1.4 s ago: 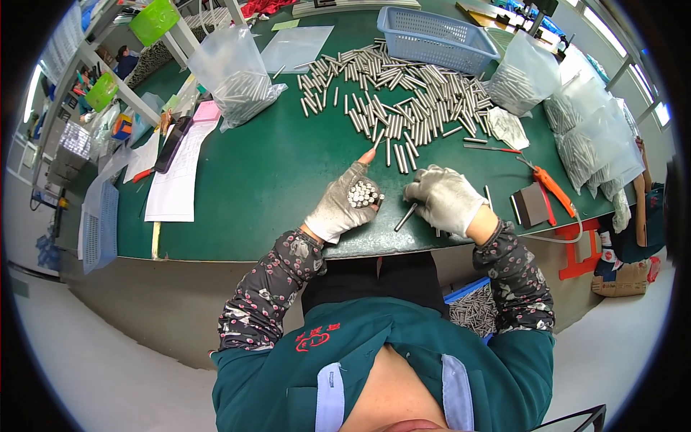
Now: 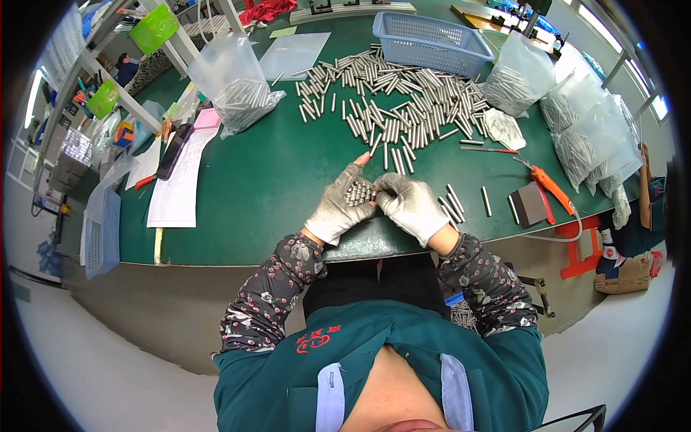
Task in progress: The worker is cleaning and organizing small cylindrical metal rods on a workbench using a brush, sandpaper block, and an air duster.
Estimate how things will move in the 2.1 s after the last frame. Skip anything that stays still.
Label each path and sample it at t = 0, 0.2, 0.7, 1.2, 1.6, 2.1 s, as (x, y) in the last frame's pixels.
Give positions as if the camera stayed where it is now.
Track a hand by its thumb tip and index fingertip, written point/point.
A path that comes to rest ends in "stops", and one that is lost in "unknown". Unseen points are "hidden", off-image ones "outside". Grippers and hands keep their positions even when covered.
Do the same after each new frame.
left hand: (377, 212)/(364, 156) (378, 213)/(362, 154) (379, 220)/(364, 154) (381, 225)/(363, 155) (381, 225)/(363, 156) (375, 222)/(362, 155)

